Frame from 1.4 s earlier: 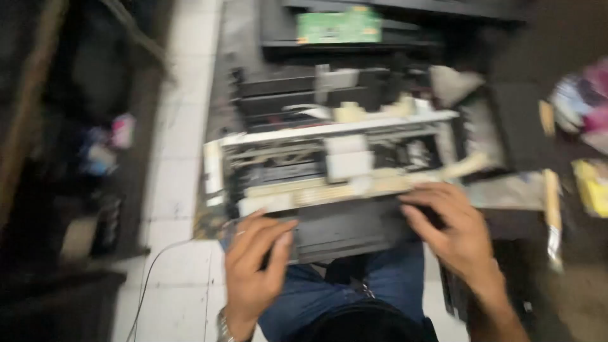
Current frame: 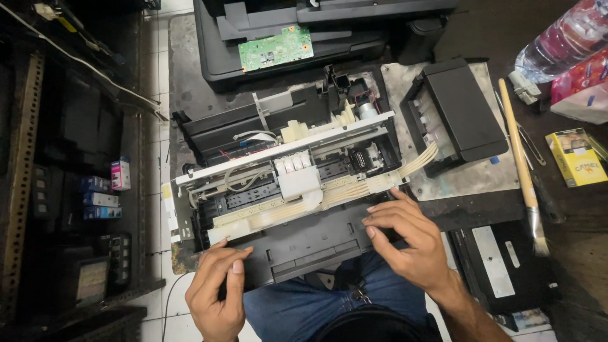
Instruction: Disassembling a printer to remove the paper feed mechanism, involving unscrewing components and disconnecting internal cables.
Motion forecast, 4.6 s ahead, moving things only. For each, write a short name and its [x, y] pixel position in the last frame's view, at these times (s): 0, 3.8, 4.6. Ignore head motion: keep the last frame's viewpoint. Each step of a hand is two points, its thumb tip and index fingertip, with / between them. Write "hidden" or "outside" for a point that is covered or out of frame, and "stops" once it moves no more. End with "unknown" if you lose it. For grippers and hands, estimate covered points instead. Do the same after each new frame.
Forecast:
left hand: [236, 260]/[249, 253] [245, 301]/[246, 300] [232, 277]/[251, 277]
right hand: [367, 229]/[366, 228] [401, 103]/[397, 89] [401, 94]/[399, 83]

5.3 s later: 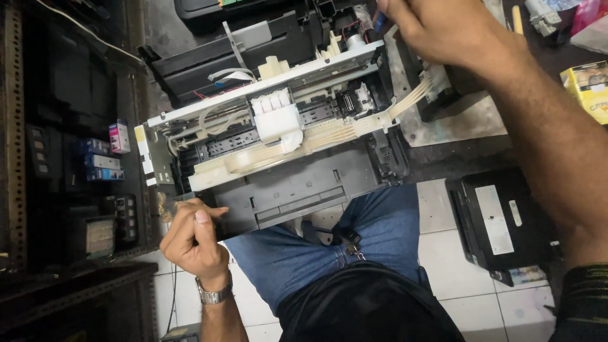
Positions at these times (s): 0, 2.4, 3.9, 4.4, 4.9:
right hand: [385, 3]/[391, 11] [373, 18]/[389, 17] [380, 19]/[381, 5] [381, 14]/[387, 10] [391, 16]/[387, 10]

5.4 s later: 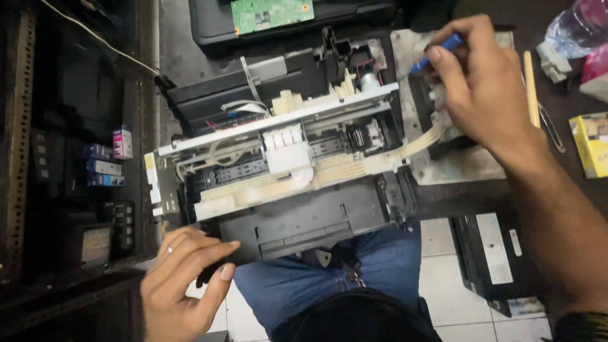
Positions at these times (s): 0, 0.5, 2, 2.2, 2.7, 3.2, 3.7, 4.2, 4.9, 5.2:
small blue screwdriver: [430, 56] [414, 60] [407, 67] [408, 62] [408, 62] [396, 41] [378, 47] [363, 52] [496, 32] [524, 150]
left hand: [231, 261]/[236, 248] [349, 104]/[338, 105] [361, 90]/[377, 72] [362, 92]/[380, 73] [358, 91]/[380, 74] [358, 98]/[352, 82] [357, 99]/[357, 90] [356, 99]/[365, 86] [370, 85]/[360, 79] [348, 62]/[344, 70]
right hand: [436, 50]/[439, 39] [420, 62]/[421, 42] [414, 67]/[416, 58] [413, 62]/[415, 54] [416, 63]/[418, 56] [396, 49]/[394, 31] [372, 65]/[341, 43] [366, 57]/[356, 55] [482, 35]/outside [532, 133]/[546, 106]

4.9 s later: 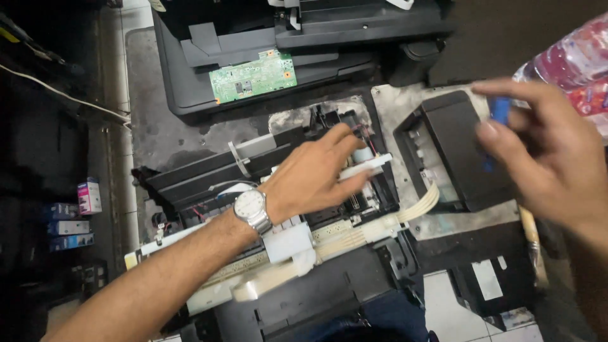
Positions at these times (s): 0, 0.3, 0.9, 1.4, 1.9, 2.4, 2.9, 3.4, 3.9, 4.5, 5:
small blue screwdriver: [496, 128] [525, 218] [491, 212] [471, 208] stops
left hand: [374, 172]/[359, 156] [346, 145]/[342, 150] [336, 144]/[343, 142] [360, 106]/[365, 119] [362, 115]/[365, 125] [349, 109]/[360, 114] [352, 118]/[368, 126] [364, 127]/[366, 130] [362, 113]/[363, 123] [363, 121]/[356, 123] [354, 121]/[371, 123]
right hand: [483, 130]/[483, 90] [530, 201]/[538, 174] [496, 199]/[500, 192] [445, 285]/[444, 277] [394, 278]/[393, 279] stops

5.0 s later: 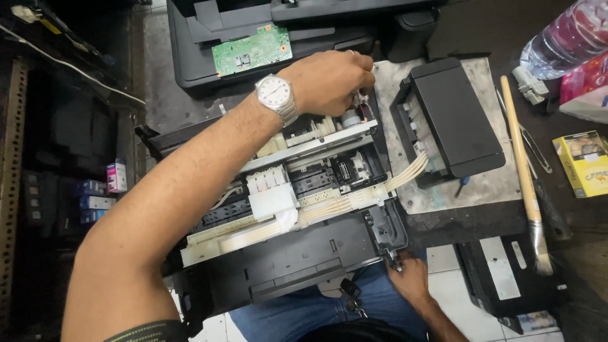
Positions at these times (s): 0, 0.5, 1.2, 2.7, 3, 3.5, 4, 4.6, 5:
left hand: [339, 89]/[357, 93] [337, 97]/[355, 95] [335, 305]/[294, 317] [333, 310]/[317, 317] [321, 189]/[324, 189] [369, 145]/[358, 154] [366, 143]/[359, 149] [367, 142]/[363, 142] [361, 145]/[355, 145]
right hand: [389, 262]/[394, 267] [389, 262]/[392, 260] [437, 278]/[444, 296] [377, 139]/[379, 117] [372, 141]/[374, 118] [375, 142]/[372, 121] [377, 139]/[372, 120] [382, 144]/[376, 123] [377, 148]/[381, 127]

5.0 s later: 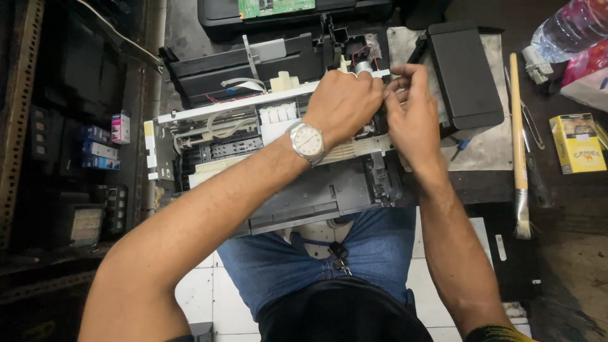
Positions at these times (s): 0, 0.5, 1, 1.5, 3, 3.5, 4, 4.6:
left hand: [372, 92]/[367, 93] [295, 158]/[282, 166] [203, 209]/[208, 210] [213, 207]/[211, 206] unknown
right hand: [388, 92]/[394, 71] [514, 134]/[510, 148] [450, 149]/[458, 150] [350, 103]/[358, 98] [368, 100]/[374, 98] unknown

